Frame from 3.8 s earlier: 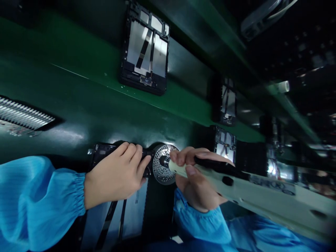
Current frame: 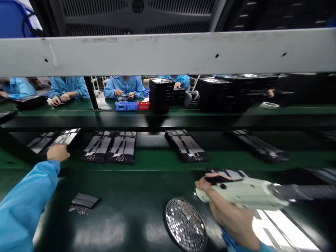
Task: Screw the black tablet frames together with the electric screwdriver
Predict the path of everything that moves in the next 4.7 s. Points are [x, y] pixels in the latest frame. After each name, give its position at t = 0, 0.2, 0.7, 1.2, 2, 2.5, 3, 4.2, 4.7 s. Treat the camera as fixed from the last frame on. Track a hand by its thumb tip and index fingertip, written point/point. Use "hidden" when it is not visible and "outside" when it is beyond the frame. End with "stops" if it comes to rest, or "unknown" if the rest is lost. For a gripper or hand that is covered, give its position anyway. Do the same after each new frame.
pale green electric screwdriver: hidden [245, 197] [228, 206] [210, 198] [246, 213] [242, 207] [239, 205] [197, 211] [176, 208]
black tablet frame: [64, 141] [65, 141] [126, 248] outside outside outside outside outside outside
left hand: [74, 150]/[69, 147] [75, 139]/[69, 137] outside [102, 200]/[95, 200] [151, 199]/[154, 198] [157, 212]/[157, 198] [154, 206]/[156, 197] [164, 249]/[162, 225] [165, 243]/[164, 222]

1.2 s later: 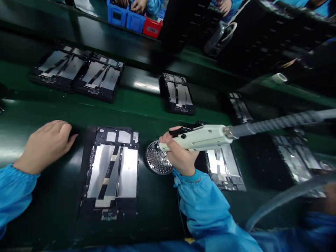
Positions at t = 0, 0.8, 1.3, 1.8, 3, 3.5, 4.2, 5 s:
pale green electric screwdriver: [197, 138] [241, 151] [237, 146] [233, 144] [194, 145] [165, 142] [168, 143] [196, 149]
black tablet frame: [113, 173] [114, 175] [113, 174] [114, 174] [117, 195] [120, 193] [120, 192] [117, 192]
left hand: [77, 132]/[68, 132] [132, 136]/[135, 136] [136, 146]/[138, 137] [133, 142]/[137, 136] [135, 169]/[138, 155] [138, 166]/[140, 153] [138, 166]/[139, 153] [137, 172]/[138, 155]
right hand: [166, 137]/[172, 132] [182, 140]/[195, 132] [184, 138]/[195, 132] [183, 136]/[194, 131] [158, 144]/[164, 130] [149, 143]/[148, 130] [149, 144]/[150, 135] [162, 146]/[168, 139]

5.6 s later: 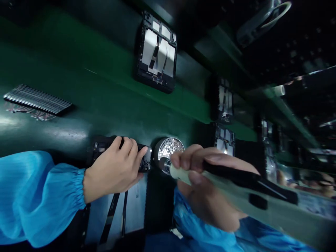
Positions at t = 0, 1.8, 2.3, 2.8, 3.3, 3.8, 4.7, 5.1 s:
pale green electric screwdriver: [252, 197] hidden hidden outside [267, 162] [252, 155] outside outside
black tablet frame: [118, 196] outside outside stops
black tablet frame: hidden hidden outside hidden [127, 183] [136, 179] [136, 172] [139, 171]
left hand: [144, 171]/[144, 146] outside outside unknown

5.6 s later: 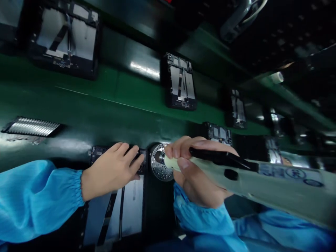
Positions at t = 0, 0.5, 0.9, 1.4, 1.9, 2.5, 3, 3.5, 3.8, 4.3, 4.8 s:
pale green electric screwdriver: [249, 183] [219, 171] [211, 175] [243, 181] [237, 175] [237, 177] [241, 183] [233, 205] [232, 204] [224, 201] [225, 198]
left hand: [136, 172]/[142, 155] [146, 172]/[146, 155] [146, 171]/[146, 155] [143, 174]/[143, 155] [142, 175]/[143, 155] [144, 174]/[144, 155] [144, 176]/[143, 156] [145, 168]/[144, 166] [146, 169]/[143, 168] [146, 168]/[141, 168] [146, 170]/[142, 162]
right hand: [178, 159]/[199, 147] [169, 152]/[179, 146] [164, 154]/[174, 152] [187, 159]/[204, 152] [176, 157]/[189, 153] [176, 158]/[191, 153] [183, 164]/[202, 156] [171, 179]/[192, 171] [172, 177]/[193, 169] [174, 179]/[197, 169] [174, 175]/[196, 166]

